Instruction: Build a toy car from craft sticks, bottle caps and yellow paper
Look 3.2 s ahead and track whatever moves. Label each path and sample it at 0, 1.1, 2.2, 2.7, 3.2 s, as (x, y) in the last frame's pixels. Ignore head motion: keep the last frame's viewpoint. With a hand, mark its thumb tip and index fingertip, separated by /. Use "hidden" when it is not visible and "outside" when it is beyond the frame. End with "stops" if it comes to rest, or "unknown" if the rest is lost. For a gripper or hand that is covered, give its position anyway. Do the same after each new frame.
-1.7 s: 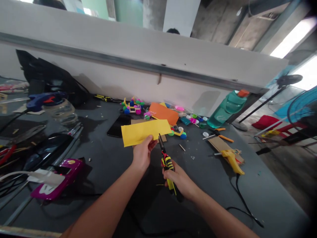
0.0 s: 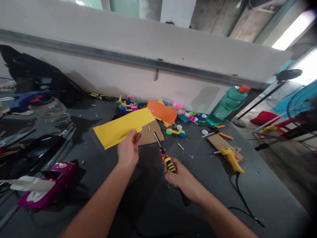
yellow paper sheet: (124, 127) (165, 141) (148, 127) (151, 132) (155, 132)
yellow and black snips: (168, 164) (204, 156) stops
short thin stick: (181, 147) (181, 147) (181, 147) (170, 140) (157, 141)
left hand: (136, 130)/(133, 128) (162, 144)/(162, 141) (149, 133)/(147, 134) (155, 137)/(152, 138) (155, 138)/(156, 139)
right hand: (168, 175)/(166, 166) (171, 141)/(172, 143) (184, 139)/(182, 141) (174, 144)/(172, 144) (162, 142)/(159, 143)

